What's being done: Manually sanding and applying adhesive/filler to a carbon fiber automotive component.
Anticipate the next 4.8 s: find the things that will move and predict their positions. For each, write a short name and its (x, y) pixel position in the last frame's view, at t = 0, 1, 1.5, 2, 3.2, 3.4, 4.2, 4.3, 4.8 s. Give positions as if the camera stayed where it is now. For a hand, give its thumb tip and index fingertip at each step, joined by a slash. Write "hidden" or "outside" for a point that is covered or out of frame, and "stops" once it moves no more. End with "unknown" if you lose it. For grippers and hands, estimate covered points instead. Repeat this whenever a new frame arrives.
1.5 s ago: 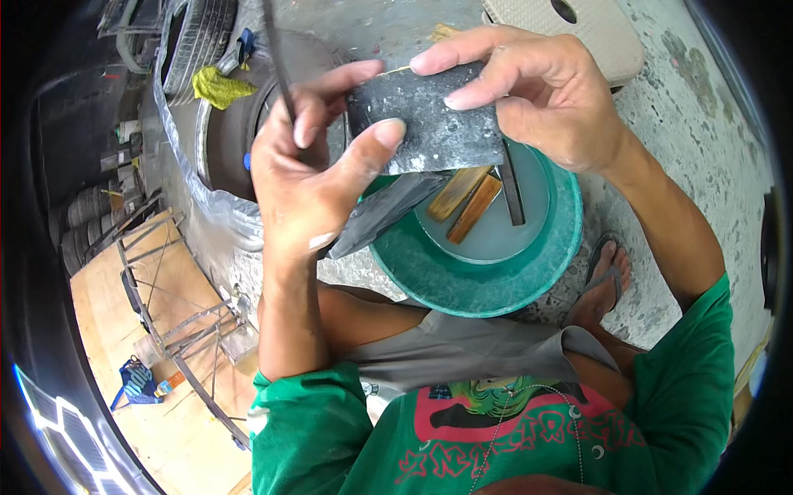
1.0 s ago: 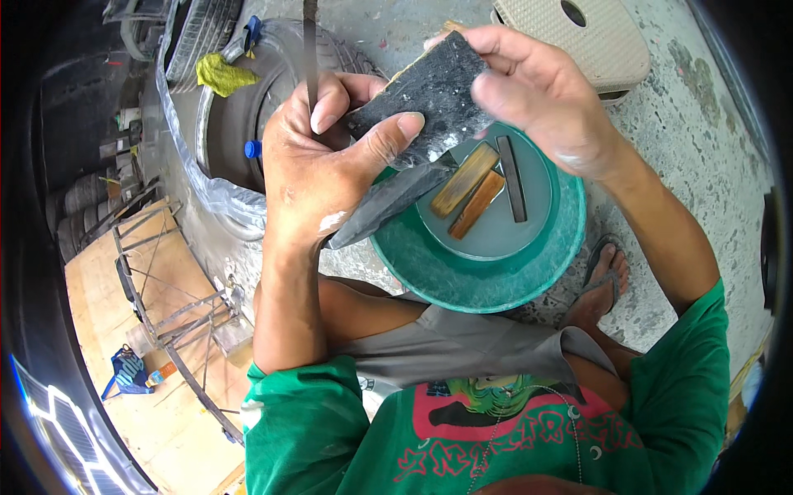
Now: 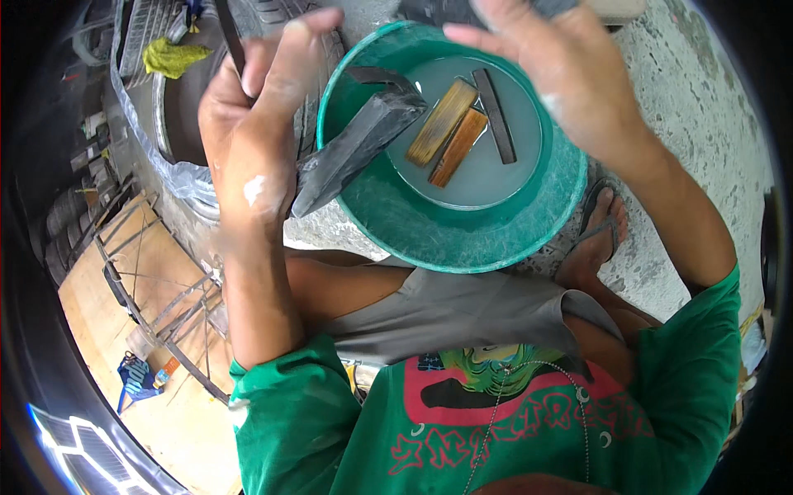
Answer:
dark sandpaper sheet: (465, 10) (411, 65) (433, 72) (416, 83) (425, 123) (403, 97) (405, 149) (434, 142) (418, 94)
thin dark metal strip: (230, 35) (338, 27) (342, 40) (341, 44) stops
left hand: (281, 38)/(292, 72) (409, 129)/(358, 106) (408, 127)/(376, 103) (412, 130)/(396, 109) (399, 141)/(372, 100) (400, 144)/(374, 106) (405, 147)/(365, 92) (397, 142)/(363, 88) (408, 131)/(376, 90)
right hand: outside (408, 79)/(401, 72) (444, 78)/(434, 70) (444, 99)/(425, 89) (432, 117)/(417, 94) (428, 131)/(409, 92) (441, 165)/(423, 116) (449, 145)/(442, 116) (428, 120)/(425, 100)

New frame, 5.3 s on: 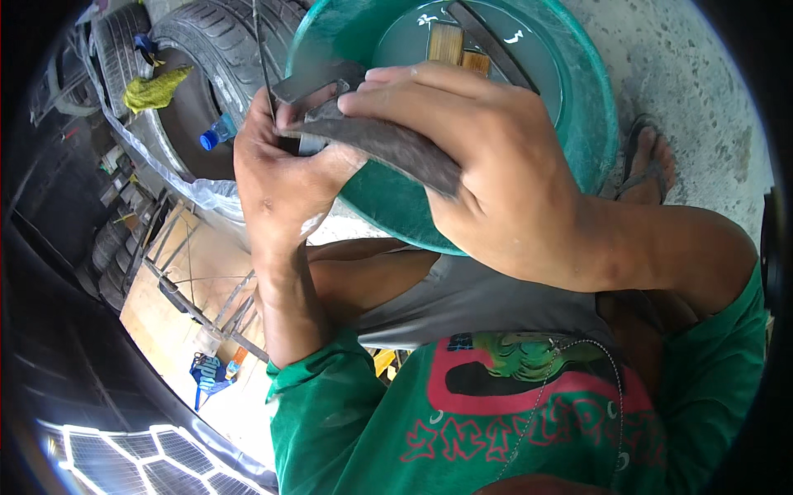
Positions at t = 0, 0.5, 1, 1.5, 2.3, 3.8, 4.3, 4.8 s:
dark sandpaper sheet: (378, 144) (403, 27) (324, 69) outside (316, 44) (423, 51) (367, 45) (402, 63)
thin dark metal strip: (263, 59) (264, 58) (260, 24) (129, 156) (100, 162) (240, 39) (243, 43) (245, 47)
left hand: (371, 128)/(329, 83) (379, 120)/(332, 91) (369, 123)/(320, 87) (305, 105)/(218, 169) (273, 118)/(187, 181) (254, 73)/(306, 76) (263, 79)/(306, 101) (248, 76)/(314, 80)
right hand: (409, 141)/(381, 115) (389, 63)/(398, 56) (373, 92)/(382, 82) outside/(335, 0) (299, 146)/outside (395, 60)/(424, 62) (363, 38)/(389, 39) (401, 94)/(422, 87)

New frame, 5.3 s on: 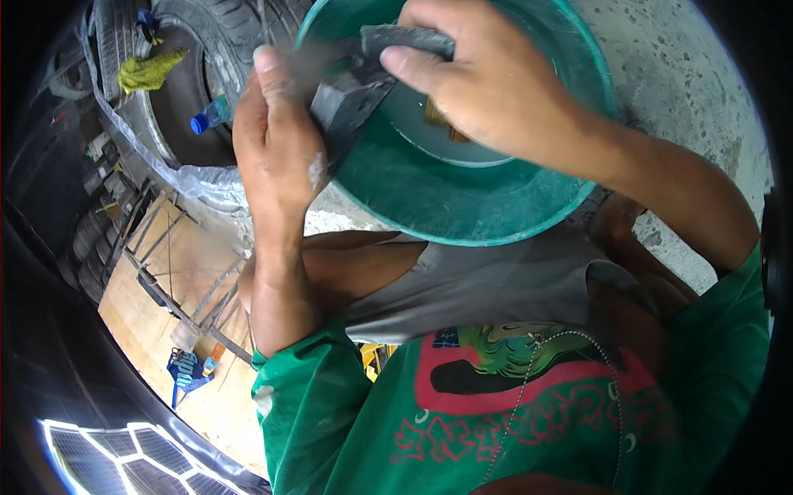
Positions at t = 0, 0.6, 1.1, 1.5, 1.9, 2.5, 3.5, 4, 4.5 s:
dark sandpaper sheet: (406, 41) (441, 37) (443, 49) (441, 59) (421, 28) (410, 19) (400, 35) (409, 25) (426, 36)
left hand: (275, 42)/(327, 59) (263, 46)/(320, 62) (274, 41)/(332, 64) (270, 46)/(332, 52) (273, 43)/(316, 66) (275, 39)/(328, 66) (269, 47)/(318, 58) (269, 46)/(311, 66) (256, 54)/(296, 68)
right hand: (409, 68)/(427, 70) (415, 46)/(435, 97) (419, 48)/(405, 55) (396, 33)/(401, 39) (381, 38)/(390, 41) (366, 17)/(385, 17) (364, 39)/(386, 17) (379, 16)/(401, 7) (417, 5)/(426, 16)

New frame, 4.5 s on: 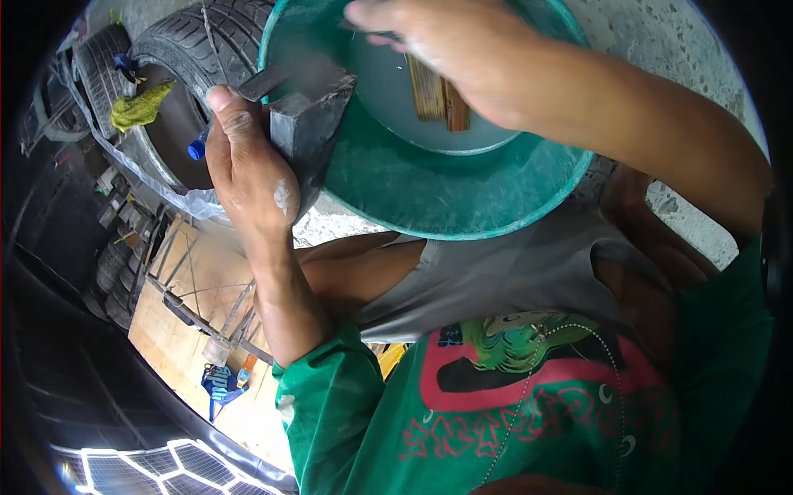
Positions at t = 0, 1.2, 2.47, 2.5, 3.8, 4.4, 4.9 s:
dark sandpaper sheet: (378, 32) (377, 41) (299, 59) (310, 55) (268, 41) (295, 18) (320, 0)
thin dark metal strip: (212, 43) (218, 56) (226, 64) (223, 64) (208, 50) hidden hidden
left hand: (216, 89)/(265, 89) (214, 82)/(277, 97) (212, 82)/(283, 88) (209, 85)/(283, 90) (208, 90)/(275, 85) (229, 82)/(284, 126) (241, 54)/(291, 60)
right hand: (358, 4)/(376, 12) (354, 54)/(359, 49) (316, 83)/(304, 92) (312, 93)/(301, 101) (265, 49)/(272, 52) (255, 68)/(255, 65) (288, 27)/(298, 20)

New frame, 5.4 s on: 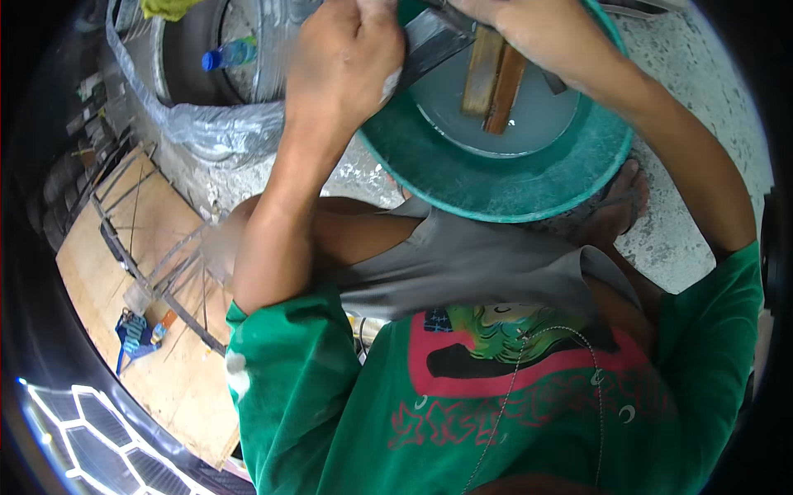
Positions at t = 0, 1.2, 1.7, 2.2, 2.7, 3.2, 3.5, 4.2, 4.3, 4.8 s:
dark sandpaper sheet: (456, 15) outside (496, 11) (521, 50) (483, 8) outside outside (524, 18) (509, 3) outside
left hand: outside/(378, 13) outside/(373, 24) outside/(399, 13) outside/(395, 18) outside/(377, 19) outside/(383, 21) outside/(376, 26) outside/(381, 34) outside/(378, 30) outside/(376, 16)
right hand: outside outside (467, 14)/(473, 6) (497, 51)/(496, 54) (489, 31)/(478, 34) (474, 6)/(470, 22) (495, 3)/(493, 9) (507, 25)/(496, 29) (499, 9)/(486, 13) (508, 5)/(495, 10)

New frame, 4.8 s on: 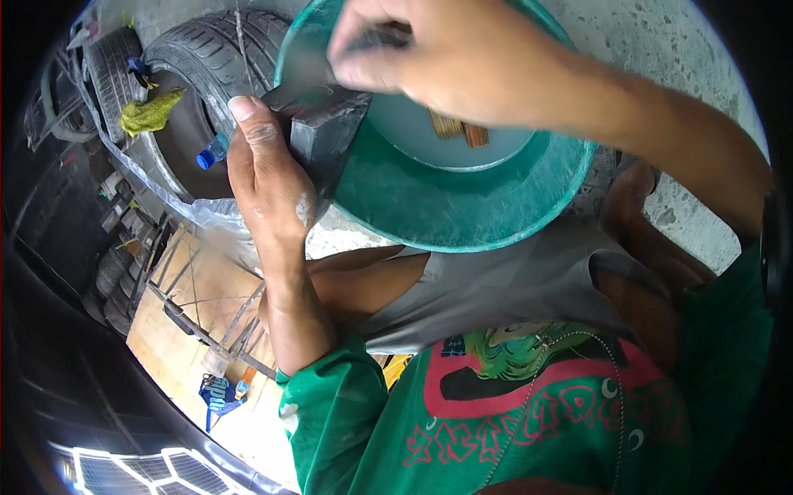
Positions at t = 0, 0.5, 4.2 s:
dark sandpaper sheet: (378, 41) (400, 48) (340, 185)
thin dark metal strip: (243, 52) (260, 45) (170, 90)
right hand: (365, 59)/(364, 66) (371, 74)/(378, 72) (172, 97)/(166, 81)

